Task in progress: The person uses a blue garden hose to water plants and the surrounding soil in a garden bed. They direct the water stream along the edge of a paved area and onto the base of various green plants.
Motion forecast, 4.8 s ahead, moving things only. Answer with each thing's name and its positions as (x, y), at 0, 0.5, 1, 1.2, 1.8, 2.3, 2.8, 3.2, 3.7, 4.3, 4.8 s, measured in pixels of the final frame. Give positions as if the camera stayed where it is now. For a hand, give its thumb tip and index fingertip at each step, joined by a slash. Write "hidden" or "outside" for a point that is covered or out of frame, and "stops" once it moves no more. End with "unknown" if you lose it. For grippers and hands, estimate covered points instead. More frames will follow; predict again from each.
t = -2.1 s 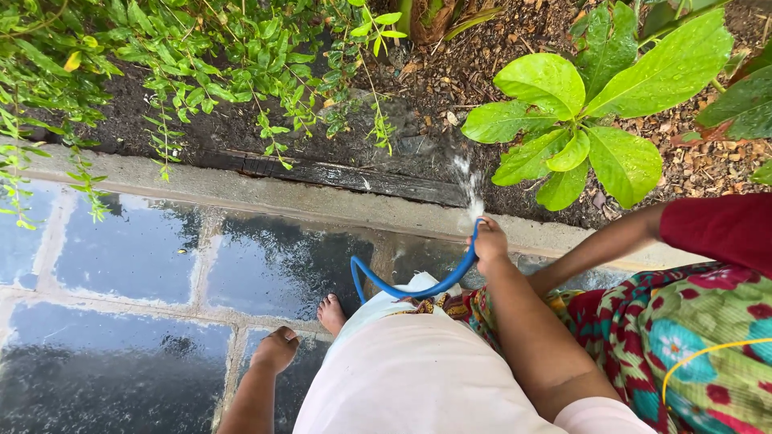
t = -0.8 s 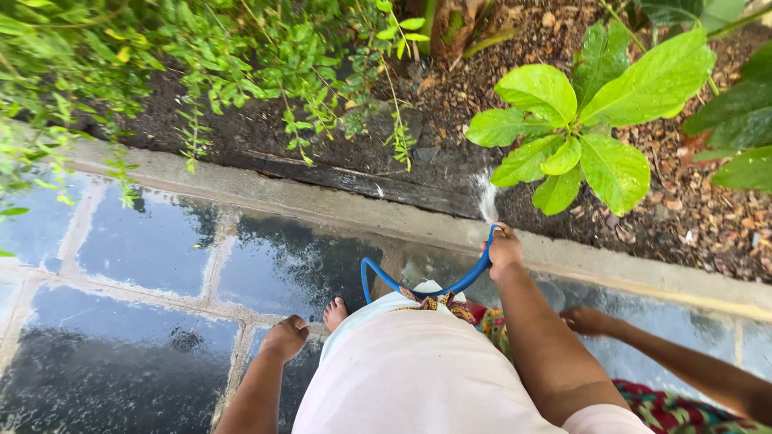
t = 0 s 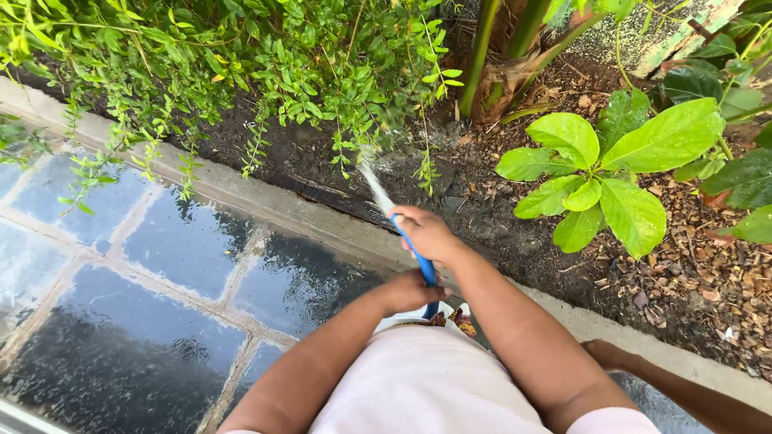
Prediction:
blue garden hose: (426, 266) (427, 278) (419, 278) (415, 279) (409, 280) (407, 281) (412, 288) (406, 290) stops
left hand: (448, 293)/(440, 285) (453, 297)/(449, 294) (443, 294)/(442, 289) (440, 298)/(438, 290) (434, 298)/(427, 296) (430, 298)/(425, 296) (432, 303)/(428, 295) (428, 300)/(424, 284) (428, 303)/(425, 298) (425, 303)/(421, 280) (423, 301)/(419, 283)
right hand: (399, 220)/(389, 216) (385, 233)/(378, 227) (376, 234)/(368, 229) (371, 236)/(364, 230) (372, 233)/(368, 227) (375, 231)/(371, 225) (378, 239)/(373, 232) (365, 244)/(360, 235) (369, 243)/(367, 236) (356, 252)/(350, 245) (355, 249)/(349, 242)

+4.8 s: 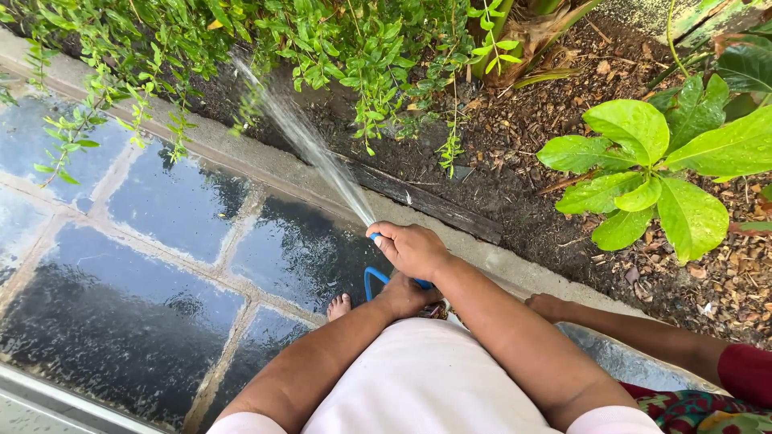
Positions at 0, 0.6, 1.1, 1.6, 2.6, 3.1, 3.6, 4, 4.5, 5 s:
blue garden hose: (423, 283) (432, 286) (417, 281) (409, 275) (421, 250) (361, 283) (313, 286) (326, 288) (346, 259) (356, 265)
left hand: (442, 295)/(437, 274) (451, 300)/(443, 279) (440, 293)/(428, 293) (432, 289)/(419, 295) (441, 266)/(435, 266) (364, 210)/(341, 186) (286, 221)/(257, 188) (297, 220)/(273, 196) (312, 202)/(300, 188) (325, 218)/(314, 208)
right hand: (376, 241)/(369, 231) (390, 242)/(383, 232) (384, 233)/(378, 225) (383, 227)/(377, 219) (419, 226)/(411, 202) (371, 304)/(374, 311) (338, 311)/(354, 307) (346, 307)/(357, 297) (364, 273)/(375, 268) (373, 274)/(380, 270)

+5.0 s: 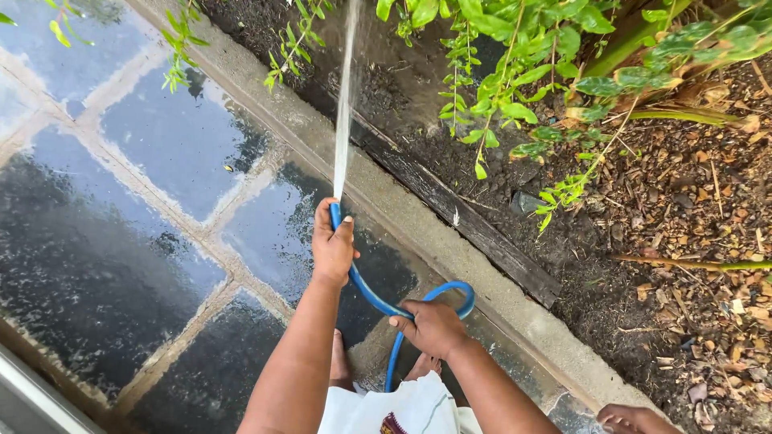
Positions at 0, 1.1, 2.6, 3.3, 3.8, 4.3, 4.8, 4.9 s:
blue garden hose: (372, 298) (364, 302) (332, 376) (333, 387) (343, 387) (356, 375) (346, 412) (336, 425)
left hand: (349, 220)/(340, 202) (346, 220)/(340, 209) (303, 273)/(295, 257) (311, 271)/(301, 250) (338, 278)/(329, 257) (353, 288)/(344, 266) (346, 326)/(335, 295) (335, 337)/(325, 305)
right hand: (390, 319)/(400, 310) (377, 321)/(393, 311) (364, 411)/(390, 400) (360, 429)/(380, 404) (345, 428)/(372, 402) (342, 393)/(354, 393) (335, 427)/(348, 415) outside/(340, 426)

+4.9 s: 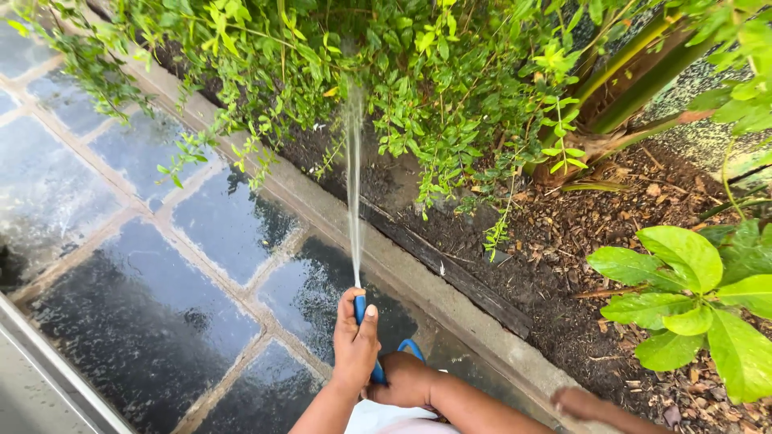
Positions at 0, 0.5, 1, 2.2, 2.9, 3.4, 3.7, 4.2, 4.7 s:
blue garden hose: (376, 371) (362, 392) (394, 353) (318, 390) (341, 378) (338, 377) (343, 377) (344, 383) (343, 387)
left hand: (374, 308)/(366, 294) (353, 327)/(346, 312) (396, 345)/(392, 327) (293, 314)/(279, 297) (340, 304)/(335, 293) (336, 307)/(332, 298) (339, 306)/(334, 298) (332, 312)/(325, 303) (322, 317)/(315, 308)
right hand: (369, 393)/(376, 388) (354, 419)/(368, 409) (361, 425)/(359, 406) (340, 427)/(345, 399) (349, 429)/(375, 410) (347, 427)/(369, 410) (353, 425)/(373, 407) stops

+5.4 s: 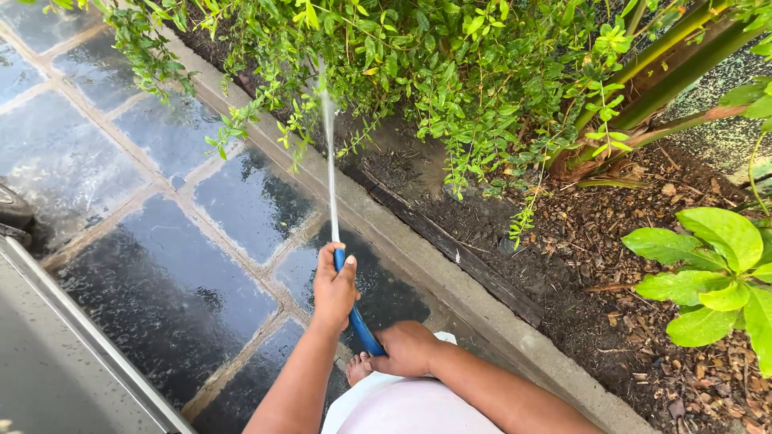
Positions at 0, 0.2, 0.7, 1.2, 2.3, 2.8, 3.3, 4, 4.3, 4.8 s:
blue garden hose: (363, 332) (360, 329) (354, 310) (358, 308) (408, 346) (371, 326) (329, 333) (427, 347) (471, 281) (472, 311)
left hand: (352, 259)/(345, 247) (351, 252)/(344, 240) (344, 211)/(343, 195) (352, 228)/(353, 222) (392, 260)/(389, 252) (360, 247)/(359, 240) (320, 253)/(319, 241) (415, 239)/(412, 223) (469, 320)/(473, 312) (483, 340)/(468, 341)
right hand: (371, 366)/(383, 356) (364, 362)/(377, 356) (354, 347)/(376, 349) (353, 337)/(374, 347) (416, 379)/(429, 385) (375, 358)/(395, 364) (327, 359)/(339, 365) (417, 309)/(424, 279) (471, 267)/(474, 245) (462, 232)/(469, 210)

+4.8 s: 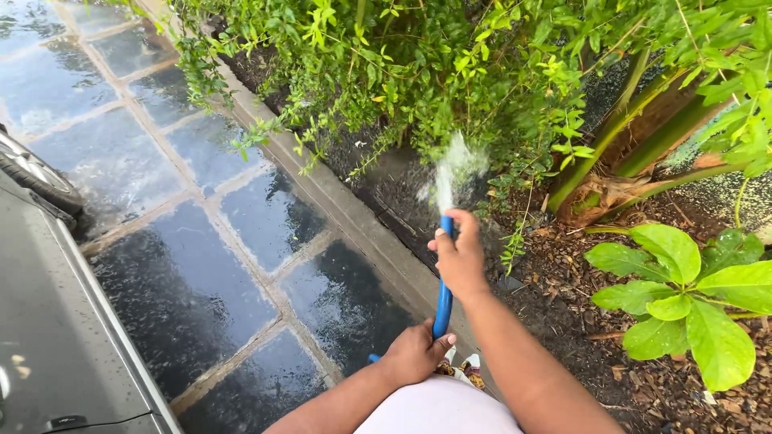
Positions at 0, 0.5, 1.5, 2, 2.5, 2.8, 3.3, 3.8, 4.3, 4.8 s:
blue garden hose: (444, 307) (447, 246) (429, 299) (430, 297) (461, 292) (471, 295) (456, 297) (448, 293) stops
left hand: (453, 337)/(441, 340) (451, 266)/(470, 281) (428, 296)/(458, 314) (428, 297)/(457, 315) (462, 306)/(474, 328) (471, 305)/(481, 327) (457, 304)/(472, 326) (447, 301)/(464, 325) stops
right hand: (440, 232)/(448, 214) (428, 172)/(438, 151) (398, 232)/(403, 215) (394, 236)/(396, 222) (470, 234)/(483, 222) (481, 234)/(495, 222) (453, 233)/(465, 220) (435, 235)/(442, 224) (426, 247)/(429, 237) (437, 245)/(440, 236)

